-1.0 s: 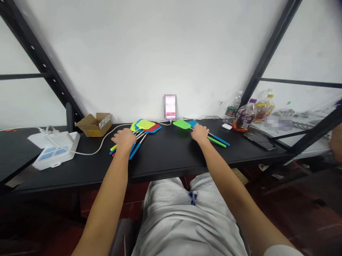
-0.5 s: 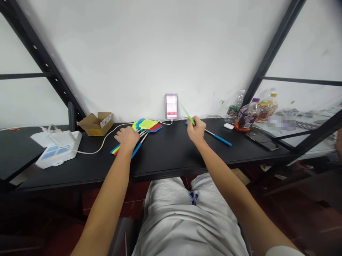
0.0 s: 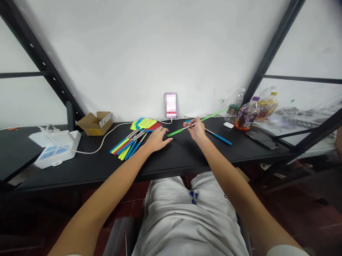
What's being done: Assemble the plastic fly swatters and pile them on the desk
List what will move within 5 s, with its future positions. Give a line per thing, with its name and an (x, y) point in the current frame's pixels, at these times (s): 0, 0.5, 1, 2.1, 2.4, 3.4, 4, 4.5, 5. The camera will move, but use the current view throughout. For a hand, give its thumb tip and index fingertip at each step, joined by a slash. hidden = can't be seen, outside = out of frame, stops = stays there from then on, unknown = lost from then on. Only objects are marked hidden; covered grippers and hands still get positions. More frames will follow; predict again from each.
green fly swatter: (195, 123) (197, 120) (200, 121) (203, 119) (204, 119) (204, 119) (206, 117) (176, 128) (171, 134)
left hand: (172, 139)/(170, 133) (174, 142)/(170, 143) (175, 142)/(170, 143) (174, 141)/(169, 143) (174, 142)/(169, 143) (173, 141)/(168, 143) (170, 138)/(168, 140) (159, 131)/(160, 128) (156, 128)/(154, 130)
right hand: (198, 116)/(193, 120) (196, 114)/(193, 122) (196, 115)/(196, 122) (201, 114)/(199, 122) (201, 115)/(199, 122) (203, 114)/(199, 121) (202, 115)/(201, 121) (179, 132)/(180, 133) (179, 137)/(179, 141)

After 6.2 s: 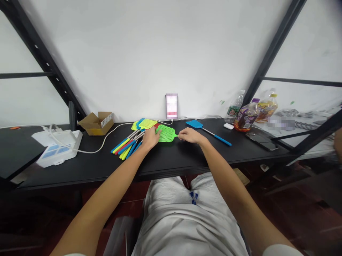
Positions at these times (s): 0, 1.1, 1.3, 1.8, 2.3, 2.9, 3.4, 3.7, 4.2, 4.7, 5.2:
green fly swatter: (171, 134) (167, 134) (167, 134) (168, 132) (169, 132) (170, 132) (171, 133) (171, 133) (189, 110) (206, 112) (199, 116)
left hand: (161, 130)/(157, 133) (159, 128)/(156, 131) (159, 129)/(156, 131) (157, 127)/(155, 132) (157, 127)/(155, 132) (160, 127)/(156, 133) (161, 128)/(158, 133) (162, 127)/(159, 132) (166, 130)/(165, 134) (168, 136)/(167, 137) (169, 135)/(168, 137)
right hand: (179, 137)/(181, 141) (177, 134)/(187, 137) (177, 133)/(187, 138) (180, 136)/(180, 138) (179, 135)/(180, 137) (177, 136)/(180, 139) (177, 137)/(181, 140) (177, 136)/(181, 139) (191, 116)/(189, 119) (201, 110)/(195, 117) (195, 113)/(192, 119)

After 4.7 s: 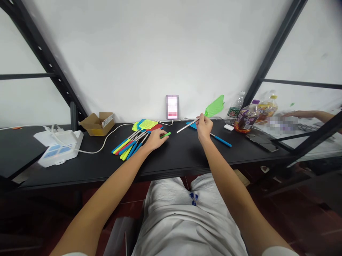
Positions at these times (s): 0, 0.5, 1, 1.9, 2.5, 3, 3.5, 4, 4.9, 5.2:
green fly swatter: (206, 114) (199, 117) (191, 118) (162, 104) (139, 122) (139, 125) stops
blue fly swatter: (211, 134) (211, 134) (211, 134) (211, 134) (205, 132) (195, 118) (212, 120) (198, 124) (197, 121) (185, 125)
left hand: (168, 137)/(168, 137) (169, 136)/(169, 138) (169, 136)/(169, 138) (158, 125)/(158, 127) (133, 135)/(128, 134) (137, 135)/(127, 135) (146, 127)/(145, 128) (174, 142)/(172, 141) (166, 135)/(166, 133) (158, 132)/(159, 130)
right hand: (201, 111)/(195, 118) (195, 114)/(192, 120) (185, 118)/(183, 124) (187, 128)/(188, 127) (200, 133)/(203, 130) (195, 123)/(195, 124) (200, 115)/(198, 122) (189, 122)/(188, 126) (190, 122)/(192, 125) (186, 127)/(185, 132)

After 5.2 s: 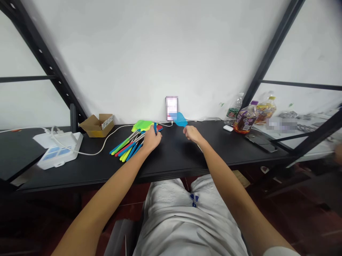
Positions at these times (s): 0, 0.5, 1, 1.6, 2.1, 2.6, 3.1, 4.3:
blue fly swatter: (184, 126) (172, 134) (171, 136) (168, 134) (167, 133) (168, 133) (170, 135) (206, 116)
left hand: (158, 133)/(159, 131) (157, 127)/(156, 133) (161, 131)/(157, 136) (159, 130)/(155, 135) (156, 127)/(155, 133) (157, 128)/(156, 133) (161, 129)/(158, 134) (166, 135)/(167, 135)
right hand: (186, 128)/(185, 133) (179, 138)/(179, 143) (179, 141)/(181, 144) (177, 138)/(184, 143) (178, 137)/(178, 140) (177, 137)/(177, 139) (176, 139)/(179, 142) (202, 113)/(195, 120)

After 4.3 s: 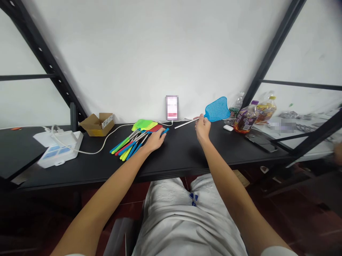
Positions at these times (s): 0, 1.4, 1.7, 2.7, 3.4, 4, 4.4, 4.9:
blue fly swatter: (206, 115) (191, 120) (188, 122) (137, 124) hidden hidden hidden hidden
bunch of colorful fly swatters: (136, 139) (136, 139) (136, 139) (136, 139) (139, 135) (140, 135) (139, 135) (149, 134)
left hand: (166, 134)/(167, 135) (170, 137)/(170, 139) (169, 135)/(170, 137) (128, 137)/(125, 139) (145, 142)/(131, 137) (137, 147)/(133, 138) (132, 148)/(130, 139) (144, 145)/(142, 142)
right hand: (202, 113)/(195, 119) (185, 119)/(182, 126) (180, 121)/(178, 129) (174, 133)/(176, 139) (175, 134)/(176, 140) (176, 135)/(177, 140) (176, 135)/(177, 140) (173, 141)/(175, 145)

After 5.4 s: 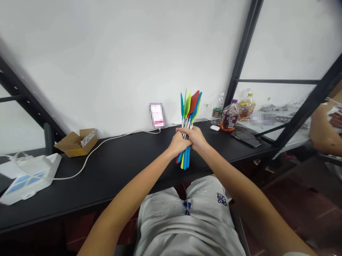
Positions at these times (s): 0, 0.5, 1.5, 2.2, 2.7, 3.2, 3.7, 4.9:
bunch of colorful fly swatters: (187, 127) (202, 132) (197, 133) (198, 137) stops
yellow fly swatter: hidden hidden hidden (198, 127) (172, 100) (171, 129) (178, 132) (151, 139)
right hand: (178, 130)/(181, 130) (199, 134)/(199, 135) (196, 133)/(203, 129) (197, 129)/(203, 127) (168, 105)/(170, 115) (164, 126)/(163, 135) (174, 122)/(175, 130) (161, 140)/(170, 144)

